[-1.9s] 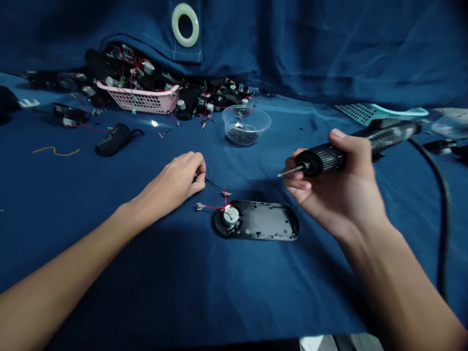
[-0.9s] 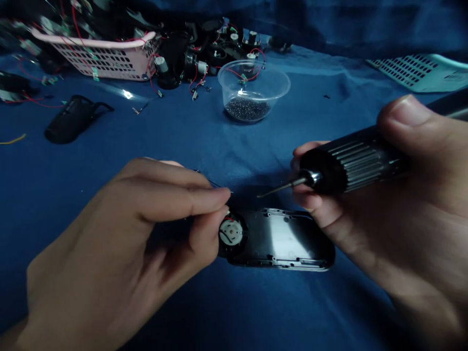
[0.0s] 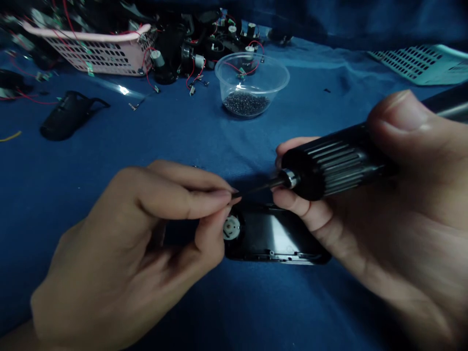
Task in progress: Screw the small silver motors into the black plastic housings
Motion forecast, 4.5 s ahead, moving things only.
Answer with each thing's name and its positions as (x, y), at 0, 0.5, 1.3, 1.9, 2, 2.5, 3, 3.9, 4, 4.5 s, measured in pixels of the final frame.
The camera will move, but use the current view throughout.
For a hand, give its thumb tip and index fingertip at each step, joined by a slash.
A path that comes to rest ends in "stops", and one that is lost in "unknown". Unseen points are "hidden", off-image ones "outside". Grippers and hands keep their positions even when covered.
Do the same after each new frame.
left hand: (221, 214)/(209, 204) (220, 212)/(214, 201) (220, 211)/(222, 207) (226, 204)/(213, 197) (224, 205)/(214, 198) (226, 209)/(206, 192) (220, 202)/(203, 198) (227, 198)/(224, 202) (226, 199)/(226, 208) (222, 201)/(227, 217)

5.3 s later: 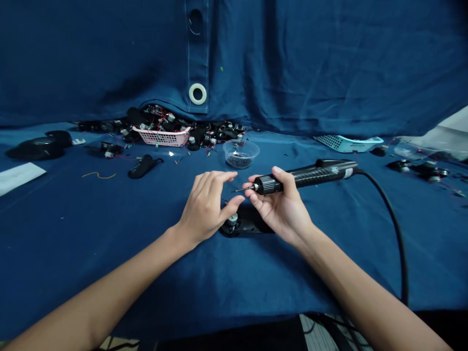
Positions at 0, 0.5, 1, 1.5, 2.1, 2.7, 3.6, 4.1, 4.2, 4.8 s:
black corded electric screwdriver: (307, 176) (329, 158) (313, 141) (296, 140) (283, 142) (264, 138) (251, 148) (245, 151) (247, 152) (257, 154)
left hand: (241, 196)/(238, 178) (243, 221)/(243, 205) (241, 239)/(242, 210) (240, 239)/(240, 211) (241, 239)/(240, 211) (239, 243)/(241, 211) (270, 176)/(255, 158) (235, 168)/(233, 147) (215, 170)/(221, 157) (241, 241)/(242, 208)
right hand: (272, 165)/(255, 178) (275, 171)/(265, 184) (251, 183)/(253, 193) (239, 192)/(243, 199) (233, 197)/(243, 203) (232, 202)/(237, 206) (223, 204)/(233, 189) (226, 160)/(227, 146) unknown

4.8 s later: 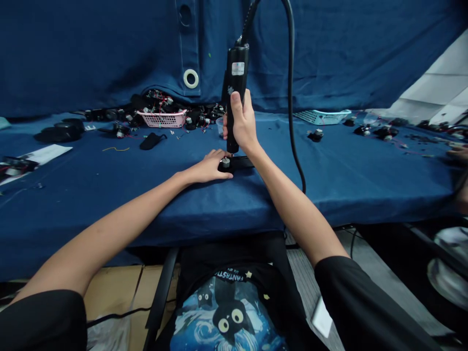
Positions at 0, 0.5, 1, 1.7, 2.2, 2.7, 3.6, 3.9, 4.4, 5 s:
right hand: (236, 97)/(228, 99) (231, 97)/(230, 101) (220, 97)/(227, 105) (211, 103)/(227, 99) (210, 100)/(223, 106) (207, 103)/(221, 107) (212, 101)/(227, 107) stops

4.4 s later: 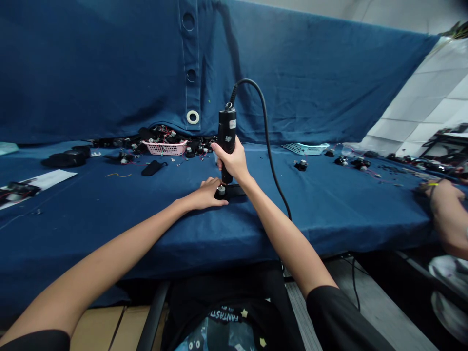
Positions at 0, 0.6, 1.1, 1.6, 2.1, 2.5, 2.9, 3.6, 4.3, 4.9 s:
right hand: (211, 144)/(222, 146) (211, 144)/(222, 145) (211, 144)/(222, 146) (211, 143)/(222, 145) (212, 144)/(223, 145) (212, 144)/(223, 145) (212, 144)/(223, 145) (213, 143)/(233, 118) (217, 142)/(232, 126) (209, 146)/(220, 145)

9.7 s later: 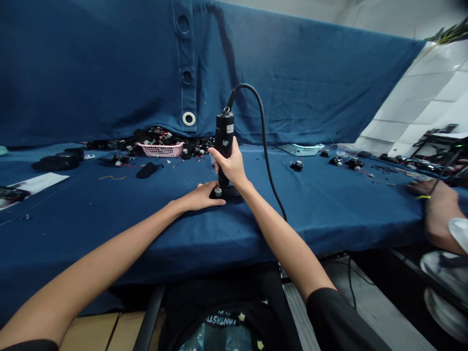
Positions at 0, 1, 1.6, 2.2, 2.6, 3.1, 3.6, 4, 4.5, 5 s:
black corded electric screwdriver: (224, 147) (222, 147) (223, 147) (221, 150) (229, 147) (229, 146) (244, 142) (252, 151) (245, 157) (238, 161)
left hand: (226, 203)/(223, 189) (226, 203)/(221, 192) (226, 203)/(221, 191) (226, 203)/(218, 194) (225, 202)/(222, 191) (225, 204)/(225, 189) (226, 204)/(224, 188) (222, 182)/(221, 183) (217, 178)/(215, 183) (219, 173)/(216, 173)
right hand: (208, 149)/(222, 148) (205, 149)/(220, 148) (206, 149)/(220, 148) (208, 167)/(211, 171) (215, 164)/(213, 171) (215, 162)/(219, 170) (229, 152)/(228, 163) (239, 148)/(237, 159) (234, 152)/(231, 161) (234, 150)/(227, 160)

